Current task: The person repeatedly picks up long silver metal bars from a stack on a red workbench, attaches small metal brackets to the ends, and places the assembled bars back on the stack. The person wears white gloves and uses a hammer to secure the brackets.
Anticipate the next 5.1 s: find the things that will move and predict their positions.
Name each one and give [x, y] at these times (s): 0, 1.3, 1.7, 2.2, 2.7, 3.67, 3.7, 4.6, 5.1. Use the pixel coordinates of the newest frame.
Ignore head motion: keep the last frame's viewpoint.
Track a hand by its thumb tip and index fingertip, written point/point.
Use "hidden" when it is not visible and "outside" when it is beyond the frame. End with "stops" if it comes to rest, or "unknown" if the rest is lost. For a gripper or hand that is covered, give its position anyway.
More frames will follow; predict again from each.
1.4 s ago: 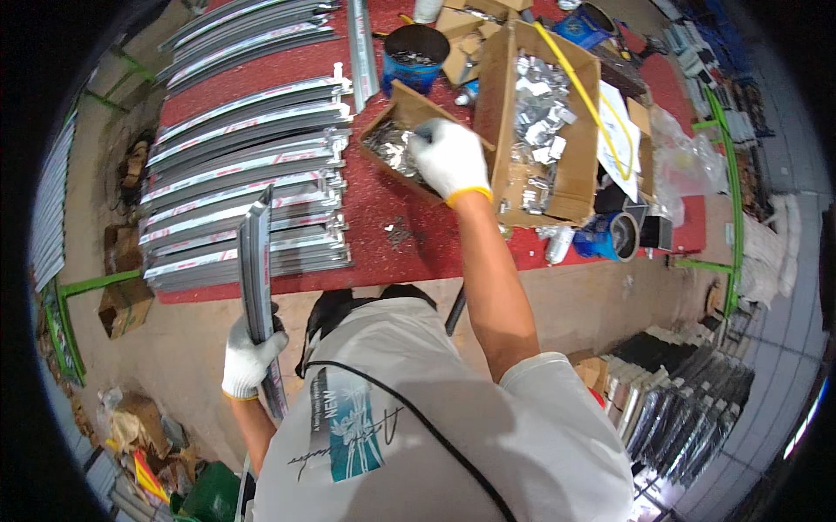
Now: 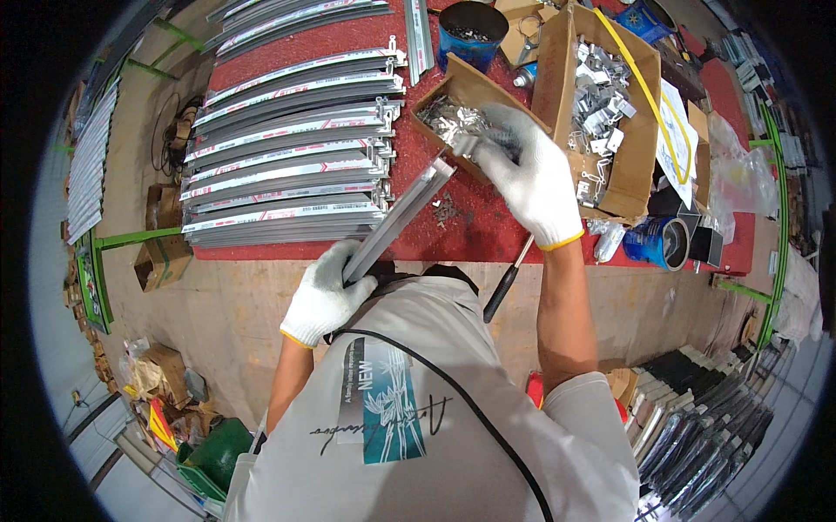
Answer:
bundle of silver metal bars: [363, 258] [371, 263] [368, 272] [342, 267] [354, 260] [334, 273] [334, 272] [348, 264] [350, 268]
black-handled hammer: [517, 264] [520, 264] [529, 288] [490, 289] [521, 259] hidden hidden [500, 273] [500, 273]
metal corner bracket: [465, 144] [457, 200] [486, 240] [452, 239] [434, 208] [385, 195] [386, 194] [393, 180] [398, 182]
left hand: [370, 281]/[359, 249] [375, 280]/[359, 258] [377, 290]/[361, 256] [361, 286]/[347, 253] [359, 279]/[345, 257] [342, 286]/[332, 273] [341, 284]/[332, 271] [340, 286]/[353, 283] [345, 286]/[355, 283]
right hand: [488, 147]/[484, 121] [500, 274]/[503, 276] [521, 309]/[515, 314] [490, 304]/[489, 317] [524, 262]/[532, 262] [454, 111]/[473, 114] [459, 108]/[476, 112] [456, 158]/[445, 142] [431, 159]/[418, 146]

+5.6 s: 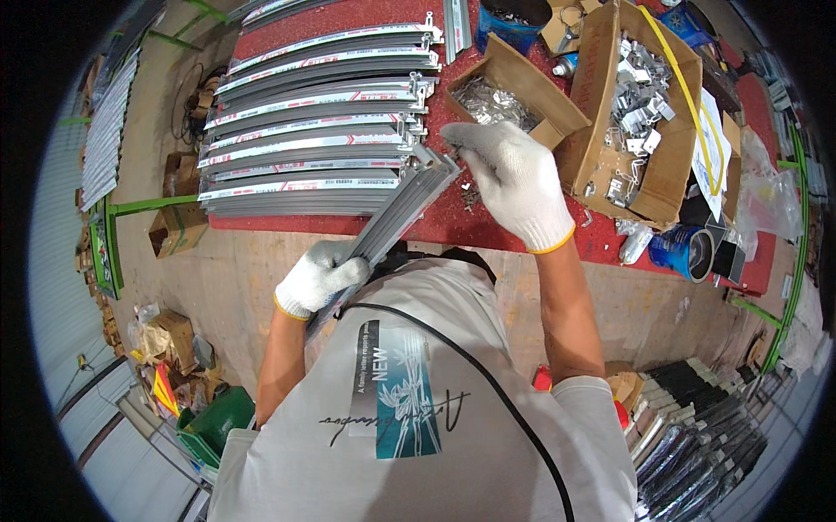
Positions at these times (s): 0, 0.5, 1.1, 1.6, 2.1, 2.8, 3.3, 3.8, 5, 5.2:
bundle of silver metal bars: [372, 244] [369, 234] [355, 244] [361, 255] [366, 259] [371, 260] [365, 246] [268, 112] [383, 252] [381, 248]
metal corner bracket: [431, 158] [423, 138] [404, 145] [416, 160] [419, 172] [426, 187] [424, 165] hidden [237, 289] [257, 318]
thin flat metal plate: [453, 154] [452, 136] [429, 144] [439, 158] hidden hidden hidden hidden hidden hidden
small metal clip: hidden hidden hidden hidden [453, 170] [451, 188] [448, 163] hidden hidden hidden
left hand: [367, 265]/[363, 270] [363, 255]/[373, 250] [351, 256]/[362, 256] [360, 262]/[370, 267] [359, 273]/[367, 276] [356, 280]/[364, 282] [346, 263]/[365, 262] [225, 48]/[283, 43] [389, 275]/[368, 240] [385, 262]/[371, 243]
right hand: [472, 150]/[453, 128] [510, 150]/[503, 115] [500, 201]/[501, 195] [489, 196]/[495, 192] [477, 159]/[467, 157] [468, 178]/[457, 176] [471, 147]/[442, 160] [353, 212]/[370, 174] [497, 213]/[496, 181] [623, 168]/[623, 158]

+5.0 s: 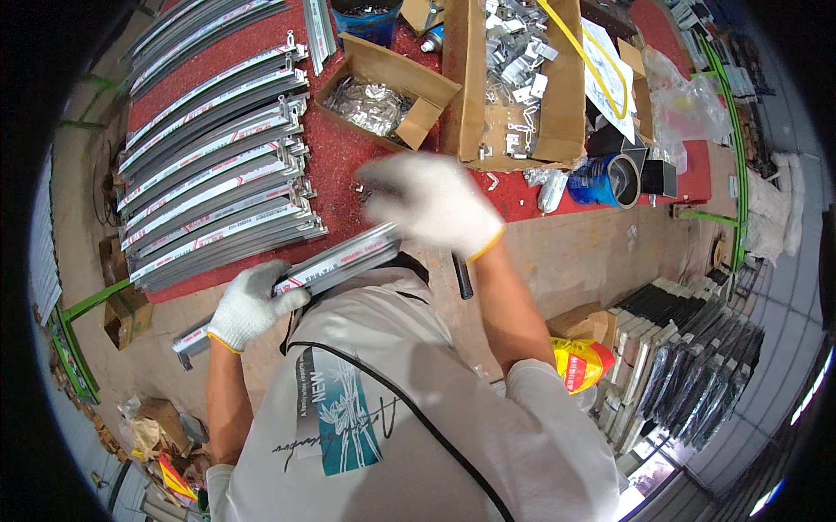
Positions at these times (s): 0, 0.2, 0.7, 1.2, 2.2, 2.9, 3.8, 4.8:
bundle of silver metal bars: [300, 278] [297, 275] [293, 265] [289, 262] [298, 262] [278, 268] [260, 278] [258, 295]
metal corner bracket: [183, 356] [209, 378] hidden hidden hidden [203, 381] [151, 359] [169, 382]
metal corner bracket: hidden hidden [525, 97] [405, 117] [368, 148] [378, 182] [377, 232] [367, 237]
left hand: [310, 299]/[285, 271] [303, 288]/[288, 273] [289, 276]/[289, 278] [276, 275]/[289, 279] [292, 277]/[292, 283] [278, 288]/[265, 261] [248, 291]/[251, 266] [254, 308]/[251, 281]
right hand: [388, 206]/[380, 175] [515, 120]/[515, 111] [524, 90]/[524, 91] [406, 119]/[397, 106] [364, 149]/[361, 128] [383, 201]/[402, 200] [367, 246]/[392, 245] [392, 209]/[392, 194]

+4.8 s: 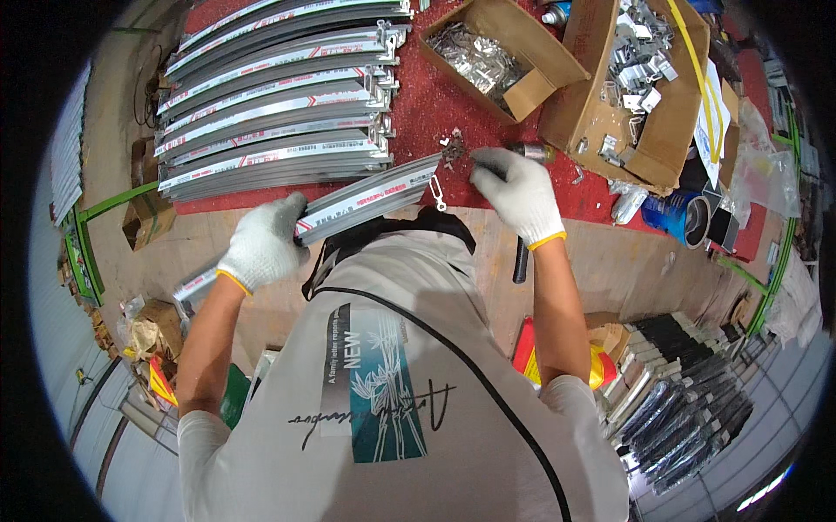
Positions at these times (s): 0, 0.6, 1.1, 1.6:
bundle of silver metal bars: [303, 227] [319, 222] [321, 214] [333, 212]
metal corner bracket: [183, 308] [227, 329] hidden hidden
metal corner bracket: [438, 193] [432, 153] [433, 139] [443, 145]
thin flat metal plate: hidden hidden [499, 82] [467, 103]
left hand: [296, 240]/[298, 211] [317, 241]/[308, 212] [323, 236]/[310, 208] [333, 233]/[320, 208]
right hand: [475, 173]/[477, 156] [483, 72]/[489, 69] [501, 91]/[498, 89] [478, 110]/[475, 97]

